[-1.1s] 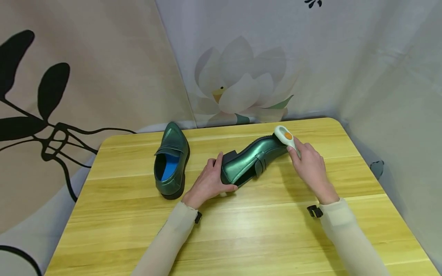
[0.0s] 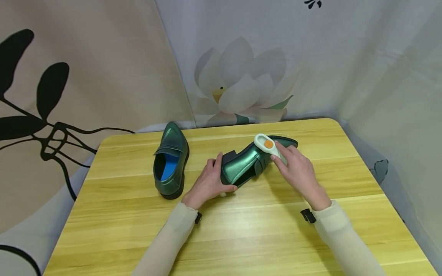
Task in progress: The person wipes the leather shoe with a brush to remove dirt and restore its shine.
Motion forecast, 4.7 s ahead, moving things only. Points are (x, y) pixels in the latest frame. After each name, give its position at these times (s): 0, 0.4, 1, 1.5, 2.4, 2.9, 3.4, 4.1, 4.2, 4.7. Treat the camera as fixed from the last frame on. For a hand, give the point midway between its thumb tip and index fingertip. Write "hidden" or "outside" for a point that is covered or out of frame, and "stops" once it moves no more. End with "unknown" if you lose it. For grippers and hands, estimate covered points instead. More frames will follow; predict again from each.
green leather loafer: (253, 159) (253, 160) (254, 159) (254, 157) (249, 147) (246, 149) (247, 147) (247, 147) (247, 147) (240, 132)
white and orange shoe brush: (270, 147) (268, 148) (299, 143) (313, 147) (307, 144) (306, 144) (302, 145) (299, 147) stops
left hand: (225, 169) (225, 169) (225, 169) (225, 166) (221, 154) (217, 151) (240, 145) (235, 151) (235, 151) (223, 140)
right hand: (271, 149) (268, 150) (297, 146) (312, 150) (308, 147) (306, 148) (302, 149) (299, 149) stops

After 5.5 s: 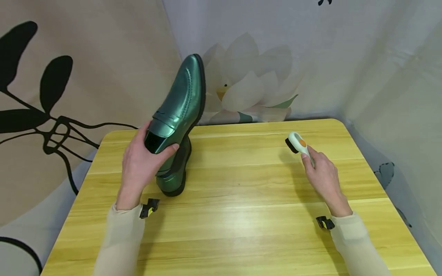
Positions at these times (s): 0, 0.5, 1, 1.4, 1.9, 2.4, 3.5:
green leather loafer: (173, 112) (131, 135) (127, 151) (130, 159) (136, 158) (137, 158) (135, 162)
left hand: (158, 132) (117, 149) (114, 162) (117, 168) (124, 163) (127, 152) unknown

